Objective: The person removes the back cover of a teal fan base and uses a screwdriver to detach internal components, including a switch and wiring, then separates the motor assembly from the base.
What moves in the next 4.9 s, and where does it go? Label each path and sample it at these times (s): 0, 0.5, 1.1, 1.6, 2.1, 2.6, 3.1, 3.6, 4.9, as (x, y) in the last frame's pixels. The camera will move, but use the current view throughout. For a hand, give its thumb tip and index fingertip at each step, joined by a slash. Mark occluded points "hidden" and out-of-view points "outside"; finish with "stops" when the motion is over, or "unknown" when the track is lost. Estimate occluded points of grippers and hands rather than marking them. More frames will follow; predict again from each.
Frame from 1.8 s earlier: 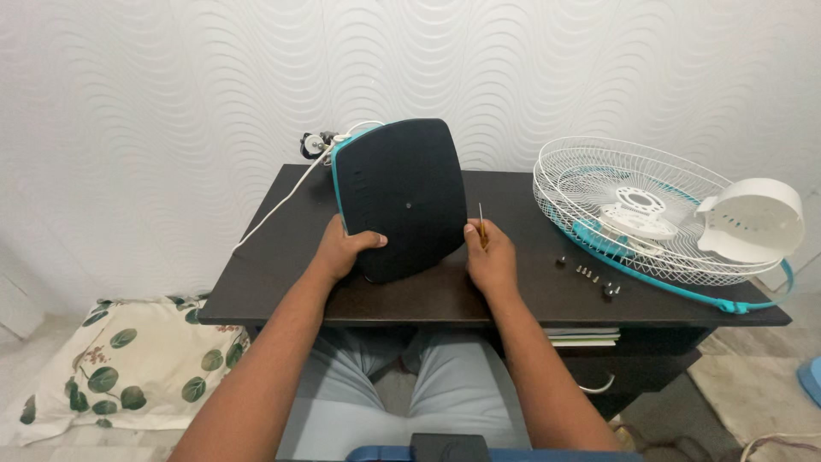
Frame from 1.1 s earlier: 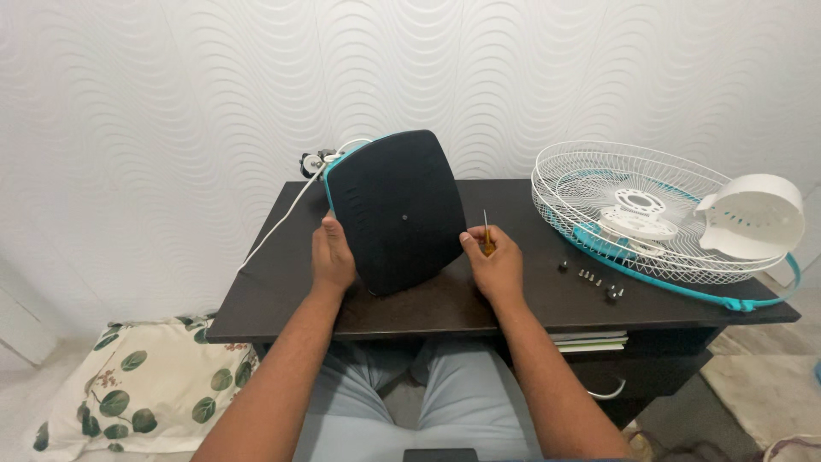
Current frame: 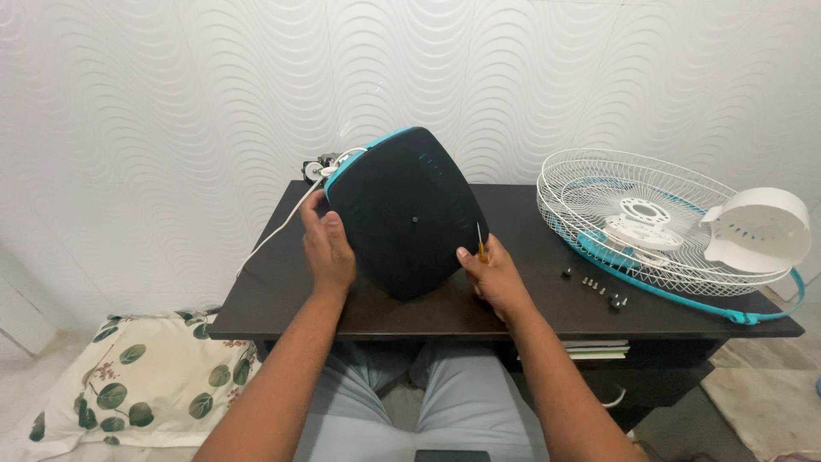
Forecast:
black vented cover plate: (409, 213) (423, 211) (423, 211) (417, 221) (413, 224) (592, 162) (657, 202) (646, 234) (650, 235)
teal fan base with motor and cord: (348, 164) (357, 165) (363, 163) (412, 137) (414, 138) (409, 207) (410, 211) (408, 211) (396, 211)
yellow-handled screwdriver: (482, 248) (495, 240) (497, 239) (496, 242) (493, 246) (688, 216) (647, 233) (616, 245) (469, 256)
left hand: (331, 213)/(326, 193) (350, 217)/(331, 178) (341, 217)/(336, 179) (376, 224)/(332, 178) (377, 224)/(328, 177) (368, 227)/(327, 181) (366, 227)/(328, 183) (364, 227)/(326, 181) (325, 231)/(315, 223)
right hand: (457, 248)/(464, 244) (481, 232)/(477, 243) (483, 232)/(473, 241) (482, 236)/(471, 242) (477, 238)/(471, 247) (655, 198)/(656, 200) (649, 229)/(656, 212) (598, 251)/(619, 232) (449, 262)/(457, 238)

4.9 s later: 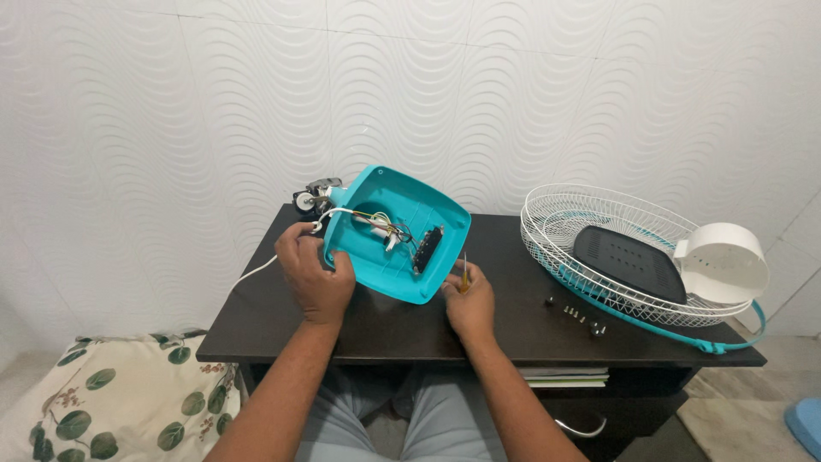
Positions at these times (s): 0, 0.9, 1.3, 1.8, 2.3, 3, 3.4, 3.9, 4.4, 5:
teal fan base with motor and cord: (398, 235) (405, 236) (407, 238) (419, 241) (433, 242) (412, 244) (412, 243) (410, 242) (411, 240) (405, 234)
yellow-handled screwdriver: (464, 278) (459, 280) (471, 276) (482, 277) (499, 281) (474, 282) (475, 279) (490, 274) (474, 273) (471, 268)
left hand: (332, 251)/(323, 243) (349, 244)/(340, 222) (344, 244)/(341, 234) (350, 251)/(347, 241) (358, 256)/(356, 226) (349, 248)/(337, 224) (355, 255)/(342, 236) (333, 241)/(322, 245) (386, 272)/(378, 258) (386, 277)/(384, 268)
right hand: (445, 284)/(453, 261) (446, 283)/(454, 271) (457, 280)/(455, 273) (466, 279)/(470, 266) (483, 278)/(491, 263) (454, 283)/(464, 279) (451, 277)/(467, 272) (475, 266)/(478, 270) (463, 267)/(459, 267) (476, 266)/(468, 271)

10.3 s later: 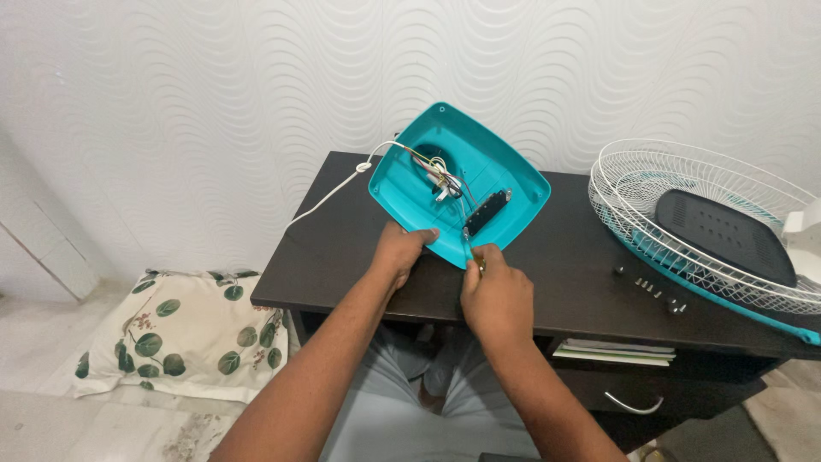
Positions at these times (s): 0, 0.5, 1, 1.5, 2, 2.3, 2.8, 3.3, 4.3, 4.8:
left hand: (436, 231)/(433, 221) (435, 229)/(433, 220) (435, 230)/(432, 220) (436, 229)/(433, 225) (436, 230)/(434, 223) (437, 230)/(434, 220) (436, 230)/(433, 220) (435, 230)/(432, 221) (409, 202)/(390, 219) (457, 227)/(460, 218)

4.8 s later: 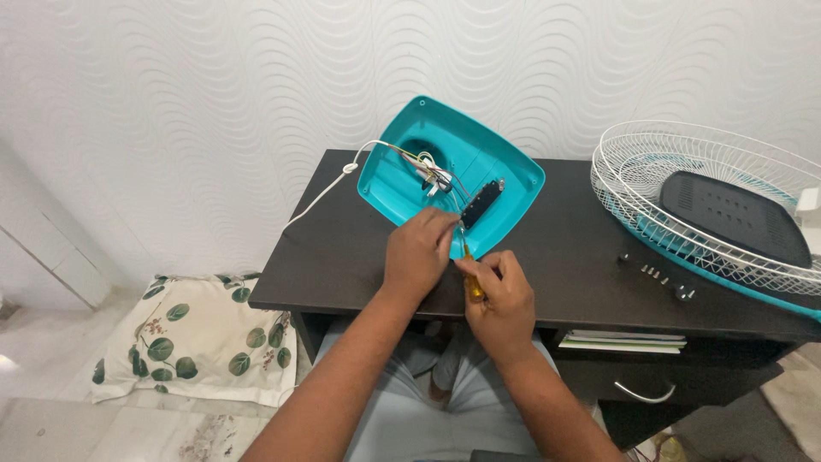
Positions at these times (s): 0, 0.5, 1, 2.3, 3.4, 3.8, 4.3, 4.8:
small silver screw: (460, 226) (461, 232) hidden hidden hidden hidden (443, 228) hidden
left hand: (454, 226)/(456, 217) (457, 238)/(464, 230) (459, 238)/(460, 228) (456, 237)/(448, 232) (451, 234)/(443, 234) (451, 230)/(443, 241) (448, 239)/(441, 233) (448, 234)/(440, 234)
right hand: (468, 276)/(461, 259) (464, 265)/(485, 260) (460, 276)/(463, 263) (465, 269)/(471, 256) stops

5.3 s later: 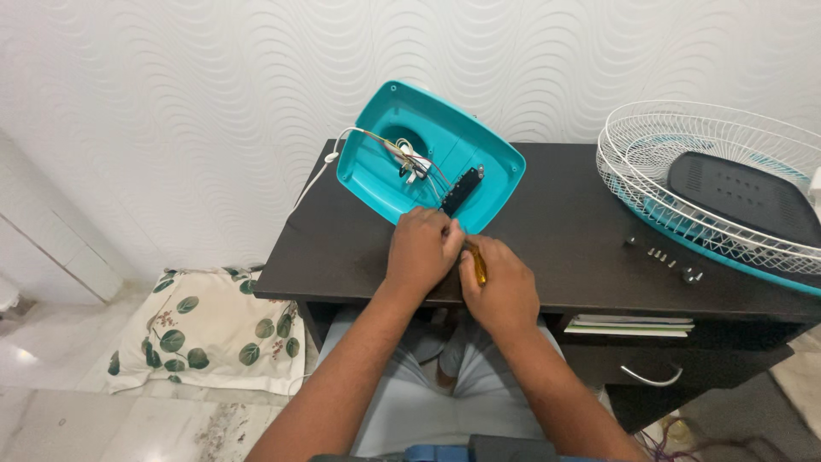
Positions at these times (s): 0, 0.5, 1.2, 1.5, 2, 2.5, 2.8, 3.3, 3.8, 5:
teal fan base with motor and cord: (431, 163) (432, 163) (429, 160) (426, 155) (426, 156) (427, 157) (426, 155) (426, 157) (432, 170) (450, 176)
yellow-handled screwdriver: (476, 258) (500, 244) (654, 241) (775, 253) (761, 288) (750, 283) (743, 281) (775, 291) (618, 189) (529, 208)
left hand: (457, 224)/(447, 235) (470, 239)/(470, 238) (471, 239)/(471, 240) (469, 237)/(468, 239) (470, 239)/(470, 238) (472, 239)/(470, 240) (469, 238)/(468, 238) (470, 240)/(468, 240) (418, 206)/(413, 198) (415, 180)/(428, 175)
right hand: (465, 255)/(470, 238) (477, 244)/(476, 233) (614, 245)/(620, 236) (719, 271)/(728, 256) (722, 285)/(732, 285) (704, 281)/(714, 278) (699, 281)/(709, 277) (730, 283)/(737, 283) (584, 182)/(584, 174) (514, 219)/(518, 230)

